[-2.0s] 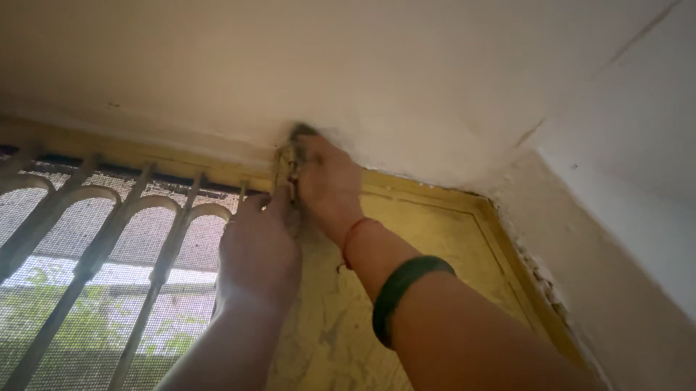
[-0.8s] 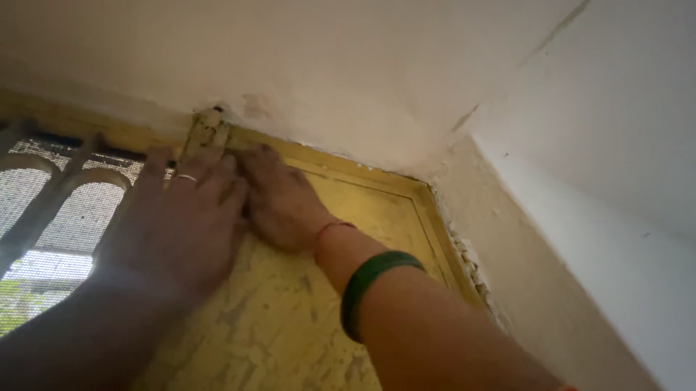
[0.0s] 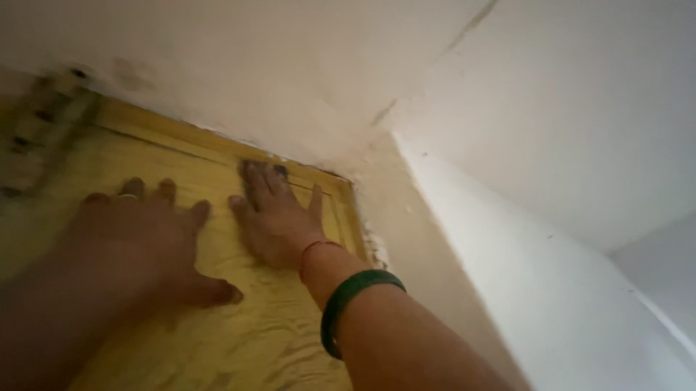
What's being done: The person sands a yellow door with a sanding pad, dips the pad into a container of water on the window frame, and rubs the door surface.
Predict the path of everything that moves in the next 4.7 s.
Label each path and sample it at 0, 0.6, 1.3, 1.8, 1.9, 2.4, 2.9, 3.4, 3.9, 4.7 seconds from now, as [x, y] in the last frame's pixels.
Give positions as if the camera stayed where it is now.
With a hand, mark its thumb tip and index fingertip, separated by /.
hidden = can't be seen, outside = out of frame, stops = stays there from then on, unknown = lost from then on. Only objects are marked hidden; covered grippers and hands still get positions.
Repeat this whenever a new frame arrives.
dark sanding pad: [262, 177] [307, 211] [300, 228] [300, 200] [301, 215] [301, 192] [302, 198] [302, 205] [306, 207] [307, 229]
left hand: [226, 302]/[179, 211] [270, 307]/[235, 219] [271, 308]/[235, 215] [276, 302]/[238, 209] [274, 300]/[237, 206] [276, 310]/[239, 214] [280, 317]/[248, 222] [293, 319]/[253, 226] [277, 318]/[247, 222] [257, 338]/[228, 229]
right hand: [230, 200]/[242, 164] [302, 244]/[308, 208] [304, 260]/[309, 245] [298, 232]/[299, 208] [302, 244]/[303, 219] [285, 210]/[296, 187] [302, 210]/[302, 198] [274, 230]/[288, 202] [264, 237]/[292, 219] [263, 252]/[307, 225]

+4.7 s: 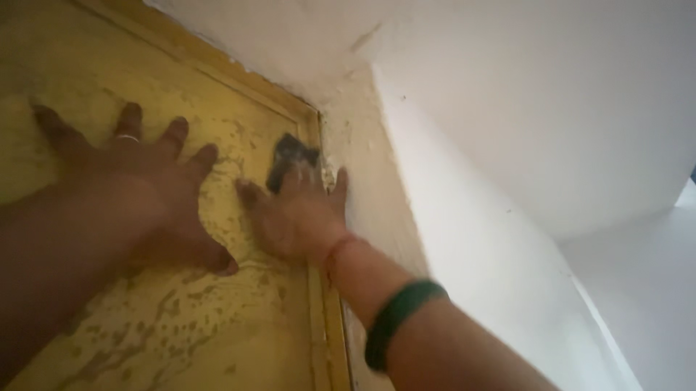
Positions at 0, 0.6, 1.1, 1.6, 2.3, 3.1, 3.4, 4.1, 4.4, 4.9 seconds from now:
dark sanding pad: [293, 162] [266, 100] [155, 46] [258, 107] [223, 92] [300, 154] [288, 177] [286, 239] [118, 296] [129, 374]
left hand: [221, 269]/[201, 146] [243, 261]/[188, 121] [233, 257]/[183, 130] [236, 251]/[209, 125] [234, 249]/[197, 125] [206, 250]/[166, 119] [147, 275]/[153, 142] [133, 260]/[113, 189] [122, 285]/[124, 212] [63, 321]/[84, 257]
right hand: [239, 177]/[293, 159] [214, 117]/[228, 113] [152, 77]/[147, 39] [228, 121]/[236, 111] [255, 116]/[269, 112] [278, 172]/[296, 150] [273, 191]/[289, 179] [217, 258]/[244, 210] outside/[39, 349] outside/[65, 335]

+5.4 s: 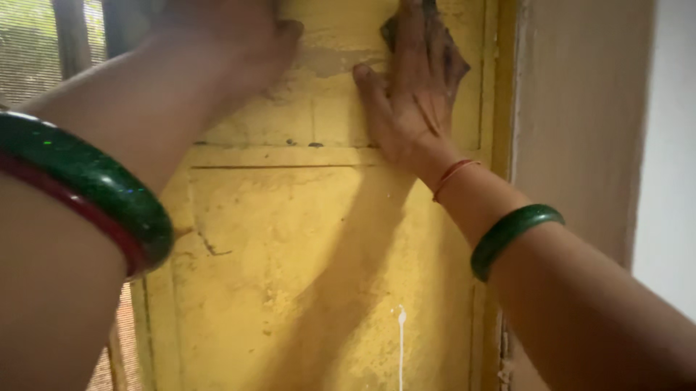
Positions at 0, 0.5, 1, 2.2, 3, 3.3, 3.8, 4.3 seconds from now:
dark sanding pad: [424, 43] [430, 20] outside outside outside outside outside outside
left hand: [294, 22]/[260, 21] [281, 8]/outside outside outside [392, 46]/outside [417, 40]/outside [448, 50]/outside [458, 59]/outside
right hand: [361, 69]/outside [368, 54]/outside [324, 36]/outside [330, 7]/outside [470, 129]/[474, 51] [458, 140]/[479, 60] [464, 164]/[470, 81] [516, 125]/[499, 62]

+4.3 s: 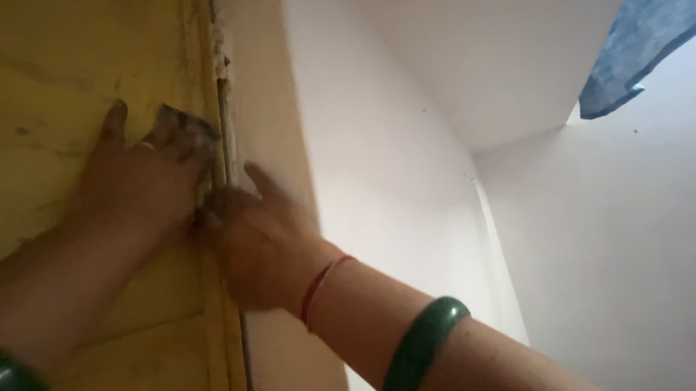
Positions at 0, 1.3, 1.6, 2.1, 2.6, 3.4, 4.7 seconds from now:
dark sanding pad: [188, 133] [197, 76] [186, 61] [183, 59] [188, 79] [203, 160] [209, 230]
left hand: [173, 203]/[198, 142] [186, 137]/[217, 77] [186, 125]/[205, 63] [175, 98]/[200, 59] [184, 112]/[193, 90] [194, 189]/[218, 164] [194, 266]/[226, 236]
right hand: [226, 279]/[201, 214] [241, 298]/[216, 203] [236, 270]/[197, 191] [216, 241]/[203, 160] [224, 253]/[218, 198] [198, 332]/[213, 228] outside/[233, 288]

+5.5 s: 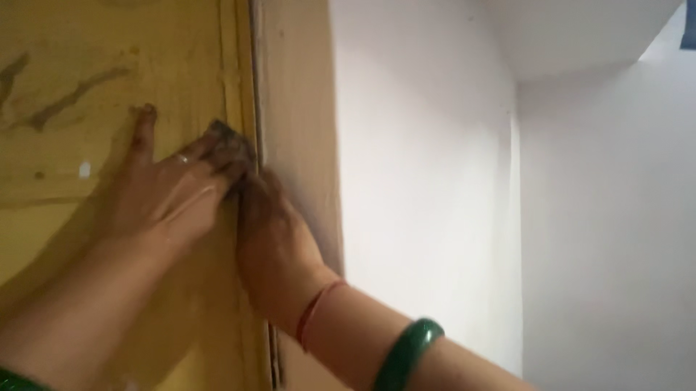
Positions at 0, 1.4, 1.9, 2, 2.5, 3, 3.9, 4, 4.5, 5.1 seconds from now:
dark sanding pad: [231, 152] [188, 189] [169, 169] [147, 152] outside outside outside outside hidden hidden
left hand: [199, 184]/[244, 156] [134, 219]/[170, 197] outside outside unknown
right hand: [253, 269]/[246, 197] [189, 237]/[192, 184] [28, 220]/[171, 147] outside/[120, 136] outside outside unknown

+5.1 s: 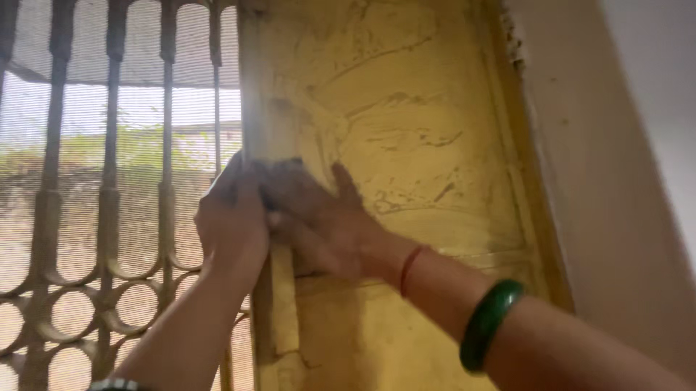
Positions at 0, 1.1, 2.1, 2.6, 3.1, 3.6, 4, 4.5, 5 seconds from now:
dark sanding pad: [278, 190] [276, 82] [279, 170] [271, 48] [307, 147] [342, 228] [409, 234] [421, 244] [337, 264]
left hand: [243, 168]/[254, 168] [244, 114]/[247, 111] [233, 115]/[252, 142] [242, 139]/[240, 128] [240, 162]/[236, 139] [250, 238]/[239, 200] [255, 262]/[283, 191] [298, 248]/[285, 197] [292, 263]/[276, 201]
right hand: [268, 217]/[254, 170] [262, 126]/[251, 70] [279, 203]/[254, 140] [260, 98]/[249, 53] [307, 191]/[284, 140] [323, 281]/[325, 215] [363, 281]/[383, 216] [374, 296]/[397, 230] [341, 269]/[342, 250]

